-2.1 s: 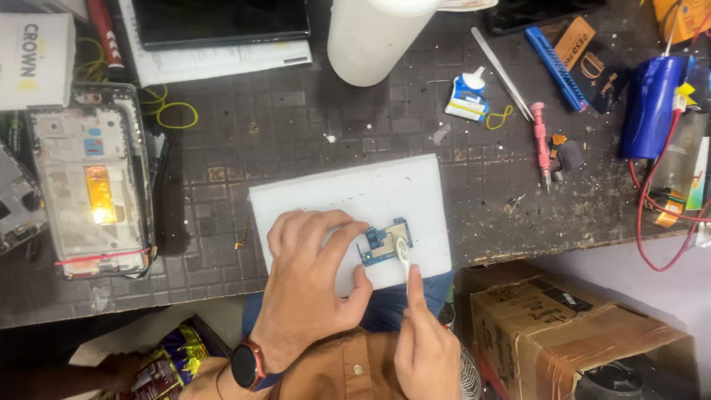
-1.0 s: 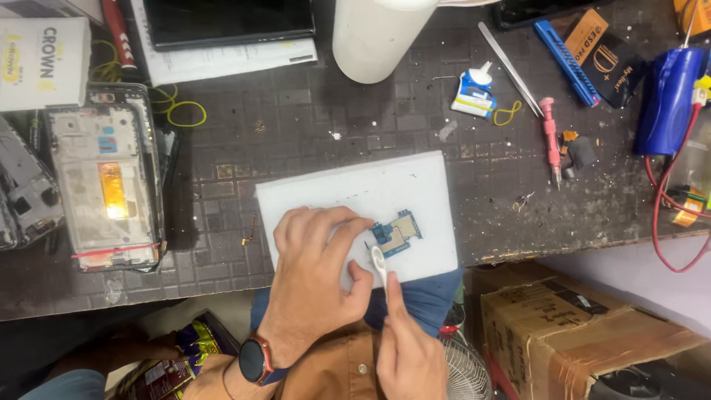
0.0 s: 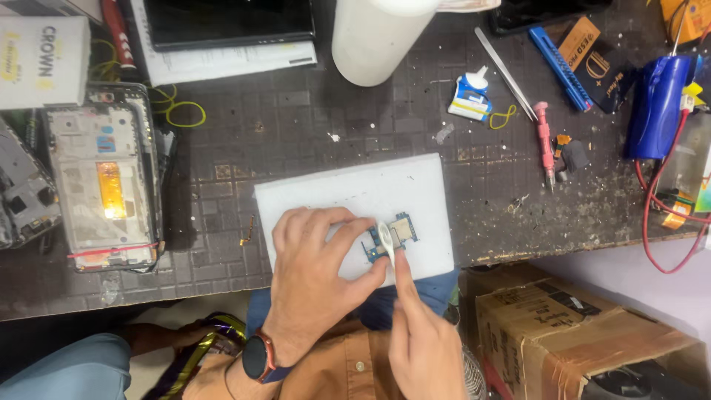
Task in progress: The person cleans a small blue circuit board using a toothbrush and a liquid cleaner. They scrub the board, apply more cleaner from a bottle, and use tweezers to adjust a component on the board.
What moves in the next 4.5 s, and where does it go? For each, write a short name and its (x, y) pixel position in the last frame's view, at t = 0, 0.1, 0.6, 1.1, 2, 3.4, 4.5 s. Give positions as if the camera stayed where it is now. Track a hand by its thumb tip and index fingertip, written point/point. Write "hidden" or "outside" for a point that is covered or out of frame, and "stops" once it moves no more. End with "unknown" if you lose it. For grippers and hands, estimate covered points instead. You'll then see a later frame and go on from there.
orange and white toothbrush: (397, 270) (400, 279) (400, 278) (397, 277) (395, 271) (398, 272) (412, 280)
right hand: (403, 309)/(404, 254) (406, 316)/(404, 257) (407, 314)/(405, 257) (406, 314)/(404, 253) (403, 314)/(402, 253) (405, 313)/(404, 251) (411, 321)/(417, 269)

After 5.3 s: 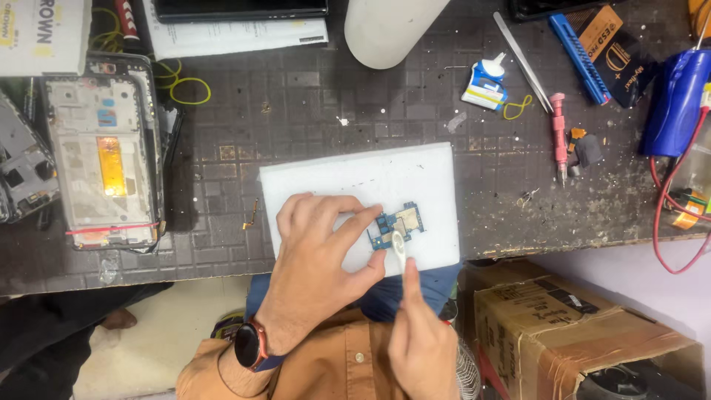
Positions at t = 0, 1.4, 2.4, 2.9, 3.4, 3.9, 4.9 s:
orange and white toothbrush: (407, 277) (412, 266) (435, 275) (419, 267) (403, 269) (403, 270) (394, 274)
right hand: (409, 305)/(417, 258) (415, 302)/(422, 252) (431, 299)/(449, 255) (418, 295)/(430, 250) (404, 302)/(412, 253) (402, 303)/(412, 254) (397, 305)/(405, 256)

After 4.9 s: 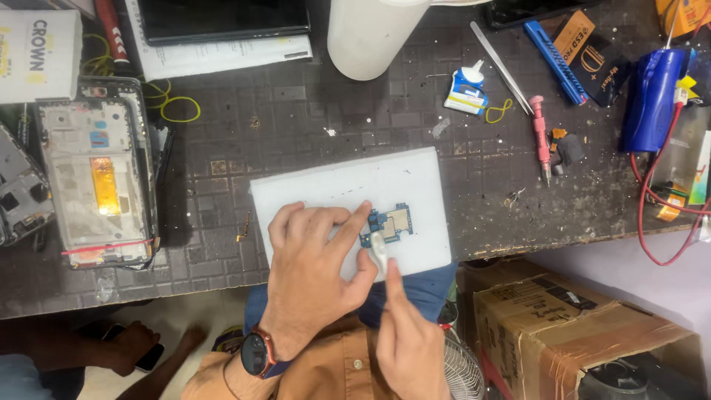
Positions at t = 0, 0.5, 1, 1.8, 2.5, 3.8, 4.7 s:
small blue circuit board: (387, 224) (382, 225) (387, 234) (389, 236) (383, 233) (372, 239) (385, 261)
orange and white toothbrush: (389, 278) (401, 269) (391, 270) (396, 278) (400, 276) (514, 52) (501, 64)
metal tweezers: (501, 68) (501, 68) (501, 68) (501, 68) (501, 68) (501, 68) (616, 107)
left hand: (362, 253)/(366, 206) (359, 259)/(362, 211) (363, 263)/(366, 216) (370, 265)/(370, 217) (368, 258)/(364, 212) (363, 256)/(352, 243) (361, 268)/(355, 271)
right hand: (394, 308)/(399, 260) (399, 304)/(401, 260) (403, 294)/(398, 257) (399, 307)/(402, 267) (400, 305)/(407, 259) (510, 96)/(515, 79) (631, 126)/(613, 114)

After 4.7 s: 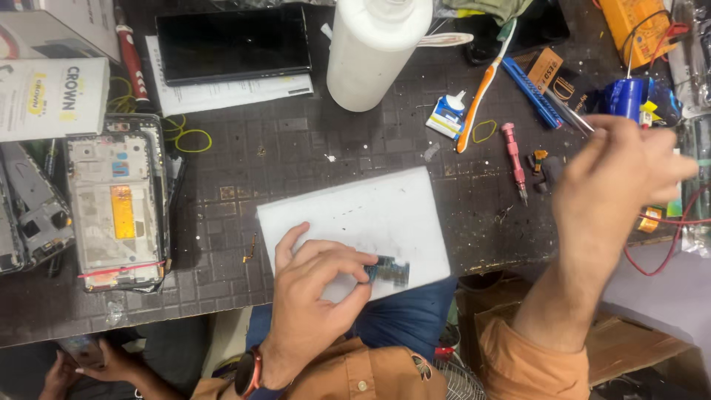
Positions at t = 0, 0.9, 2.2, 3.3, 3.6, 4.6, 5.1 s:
small blue circuit board: (387, 271) (383, 264) (374, 257) (377, 260) stops
metal tweezers: (584, 127) (452, 282) (438, 277) (441, 273) (436, 290) (426, 298) (439, 280)
left hand: (365, 278)/(359, 280) (380, 290)/(372, 245) (374, 277)/(367, 245) stops
right hand: (599, 142)/(584, 133) (424, 277)/(436, 266) (418, 268)/(438, 265) (422, 264)/(441, 261) (416, 273)/(440, 272) (407, 282)/(431, 285) (412, 271)/(435, 271)

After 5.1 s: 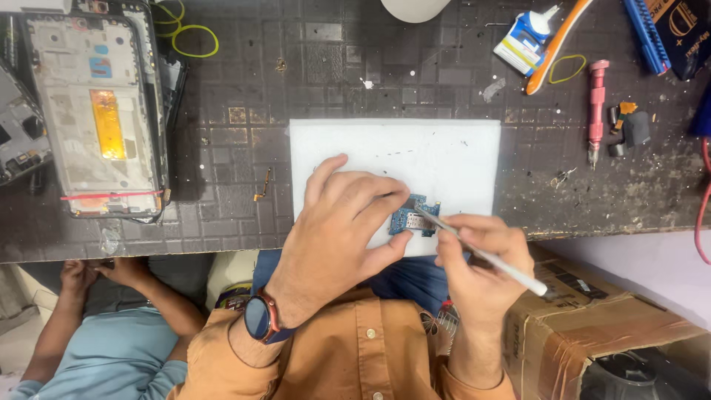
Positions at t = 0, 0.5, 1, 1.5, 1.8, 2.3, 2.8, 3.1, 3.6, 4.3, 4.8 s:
metal tweezers: (480, 249) (463, 270) (454, 271) (450, 271) (474, 271) (473, 269) (469, 275) (465, 273) (447, 279) stops
right hand: (444, 232)/(471, 235) (431, 242)/(466, 252) (424, 242)/(454, 254) (427, 246)/(456, 256) (448, 248)/(472, 250) (450, 246)/(471, 244) (442, 244)/(462, 246) (438, 239)/(458, 242) (422, 241)/(440, 253) (427, 242)/(446, 253) (428, 242)/(448, 253)

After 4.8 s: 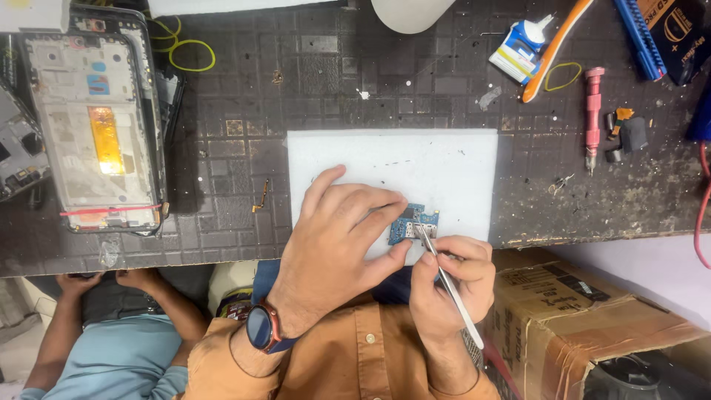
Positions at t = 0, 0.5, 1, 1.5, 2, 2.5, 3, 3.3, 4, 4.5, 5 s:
metal tweezers: (450, 287) (434, 285) (448, 288) (469, 263) (464, 262) (478, 264) (477, 249) (460, 288) (420, 281) stops
right hand: (425, 248)/(446, 259) (415, 246)/(430, 262) (422, 255)/(446, 263) (434, 234)/(446, 232) (431, 230)/(443, 233) (443, 236)/(456, 233) (439, 232)/(456, 222) (423, 252)/(453, 252) (399, 256)/(422, 262) (394, 258)/(414, 259) (395, 258)/(416, 256)

